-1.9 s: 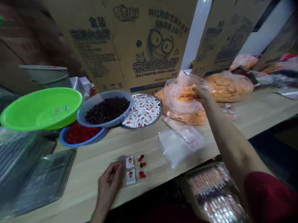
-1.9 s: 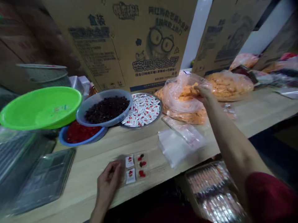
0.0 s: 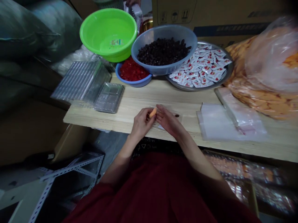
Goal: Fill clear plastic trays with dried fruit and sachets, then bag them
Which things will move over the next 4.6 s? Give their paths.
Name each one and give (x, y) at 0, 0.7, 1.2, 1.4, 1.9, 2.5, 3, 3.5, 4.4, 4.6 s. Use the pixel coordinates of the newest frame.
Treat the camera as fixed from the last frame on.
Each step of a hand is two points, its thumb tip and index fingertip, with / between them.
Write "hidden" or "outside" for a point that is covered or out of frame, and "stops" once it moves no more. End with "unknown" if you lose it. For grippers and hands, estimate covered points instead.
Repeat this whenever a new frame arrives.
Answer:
clear plastic compartment tray: (162, 122) (162, 122) (162, 122) (162, 122) (162, 122) (162, 122) (162, 122) (162, 122) (161, 129) (161, 130)
orange fruit-shaped piece: (155, 114) (154, 113) (154, 113) (154, 113) (154, 113) (154, 113) (154, 113) (154, 113) (153, 128) (153, 128)
orange fruit-shaped piece: (153, 113) (154, 119) (153, 119) (153, 119) (153, 119) (153, 119) (153, 119) (153, 119) (153, 134) (152, 135)
clear plastic tray lid: hidden hidden hidden (109, 95) (110, 94) (100, 82) (148, 105) (165, 117) (162, 129) (163, 130)
left hand: (155, 116)/(154, 113) (150, 119)/(152, 114) (138, 103)/(137, 96) (117, 99)/(115, 99) (116, 97)/(117, 100) (106, 95)/(107, 96) (150, 119)/(153, 120) (153, 109)/(151, 102) (150, 136)/(146, 128) (150, 142)/(147, 140)
right hand: (162, 107)/(156, 106) (159, 121)/(155, 117) (176, 111)/(167, 108) (170, 127)/(172, 113) (169, 131)/(171, 114) (174, 126)/(179, 111) (169, 117)/(170, 111) (181, 123)/(185, 116) (177, 131)/(171, 121) (177, 131)/(170, 122)

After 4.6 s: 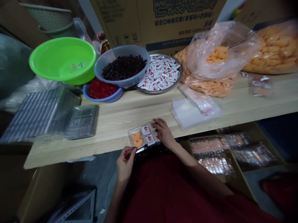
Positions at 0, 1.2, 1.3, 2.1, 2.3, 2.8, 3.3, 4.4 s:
clear plastic compartment tray: (145, 135) (146, 131) (146, 130) (162, 115) (160, 118) (163, 122) (165, 119) (176, 118)
orange fruit-shaped piece: (136, 136) (136, 132) (136, 131) (151, 118) (149, 120) (153, 122) (156, 121) (166, 118)
orange fruit-shaped piece: (139, 143) (141, 139) (141, 138) (156, 124) (155, 127) (158, 129) (161, 128) (169, 126)
clear plastic tray lid: (145, 134) (146, 130) (146, 130) (162, 115) (161, 117) (163, 121) (165, 119) (177, 116)
left hand: (137, 150)/(134, 149) (143, 136)/(142, 131) (143, 136)/(142, 131) (158, 121)/(156, 116) (157, 124)/(155, 119) (161, 127)/(159, 123) (163, 124)/(162, 122) (173, 123)/(171, 121)
right hand: (159, 131)/(150, 125) (183, 117)/(182, 119) (184, 117)/(183, 119) (179, 114)/(181, 116) (181, 112)/(182, 114) (175, 107)/(175, 109) (169, 111)/(169, 114) (186, 110)/(184, 112)

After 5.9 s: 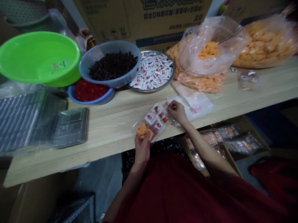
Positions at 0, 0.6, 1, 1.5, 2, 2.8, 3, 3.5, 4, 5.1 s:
clear plastic compartment tray: (153, 122) (156, 125) (157, 126) (158, 123) (164, 124) (171, 120) (167, 118) (161, 118) (157, 118) (147, 122)
orange fruit-shaped piece: (142, 129) (145, 132) (146, 130) (147, 124) (154, 126) (162, 119) (157, 119) (152, 119) hidden (135, 127)
orange fruit-shaped piece: (150, 134) (150, 137) (151, 134) (156, 134) (160, 133) (163, 126) (160, 126) (154, 125) hidden hidden
clear plastic tray lid: (153, 121) (156, 124) (157, 125) (158, 123) (164, 123) (171, 119) (167, 118) (161, 117) (157, 118) (147, 122)
small clear plastic bag: (179, 111) (177, 112) (177, 114) (175, 114) (175, 112) (182, 114) (175, 114) (171, 113) (161, 116) (151, 120)
left hand: (150, 131)/(147, 127) (154, 134)/(149, 129) (154, 133)/(153, 129) (155, 128)/(154, 126) (162, 128)/(162, 127) (160, 118)/(161, 121) (156, 118)/(157, 120) (151, 117)/(151, 119) unknown
right hand: (169, 109)/(169, 108) (165, 109)/(165, 110) (165, 108)/(164, 109) (165, 107)/(164, 109) (170, 122)/(169, 120) (176, 117)/(176, 111) (183, 105)/(187, 95) (191, 106)/(195, 96) (150, 132)/(148, 116) (142, 144)/(135, 139)

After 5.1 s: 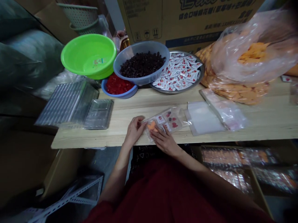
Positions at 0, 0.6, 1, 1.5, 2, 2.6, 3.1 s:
clear plastic compartment tray: (163, 123) (165, 121) (168, 118) (165, 121) (165, 123) (188, 132) outside
orange fruit-shaped piece: (151, 125) (157, 127) (160, 125) (159, 128) (160, 130) hidden hidden
orange fruit-shaped piece: hidden (162, 130) (167, 127) (164, 131) (166, 130) hidden hidden
clear plastic tray lid: (163, 122) (165, 121) (168, 117) (165, 121) (165, 123) (188, 132) outside
small clear plastic bag: (168, 121) (168, 118) (169, 115) (167, 118) (165, 123) (188, 132) outside
left hand: (146, 123)/(144, 122) (144, 129)/(145, 123) (155, 130)/(155, 130) (153, 135)/(153, 136) (158, 147)/(161, 127) (186, 130)/(184, 128) (220, 151)/(221, 146)
right hand: (155, 143)/(150, 136) (161, 142)/(154, 137) (165, 138)/(158, 133) (167, 146)/(162, 135) (174, 141)/(167, 138) (201, 141)/(196, 128) outside

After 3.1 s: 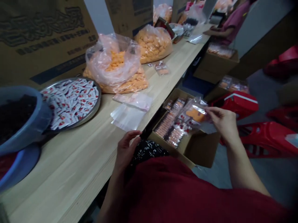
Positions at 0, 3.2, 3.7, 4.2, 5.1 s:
left hand: (140, 137)/(141, 132) outside unknown

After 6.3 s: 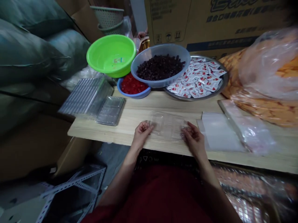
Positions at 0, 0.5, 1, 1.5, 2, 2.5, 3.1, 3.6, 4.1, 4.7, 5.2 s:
dark dried fruit piece: hidden hidden hidden hidden (172, 79) (180, 123) stops
left hand: (153, 127)/(149, 128) (146, 113)/(143, 108) (133, 82)/(128, 83) (155, 68)/(153, 68) (172, 78)/(173, 74) (165, 90)/(168, 86) (124, 77)/(123, 78) (152, 74)/(150, 72) (147, 59)/(145, 59) (171, 118)/(173, 117) (133, 86)/(133, 86)
right hand: (184, 130)/(187, 122) (184, 132)/(186, 124) (187, 132)/(185, 128) (187, 131)/(185, 127) (183, 138)/(184, 129) (186, 135)/(185, 128) (185, 135)/(182, 130) (186, 135)/(184, 130) (189, 134)/(185, 131) (188, 134)/(184, 131) (180, 137)/(179, 129)

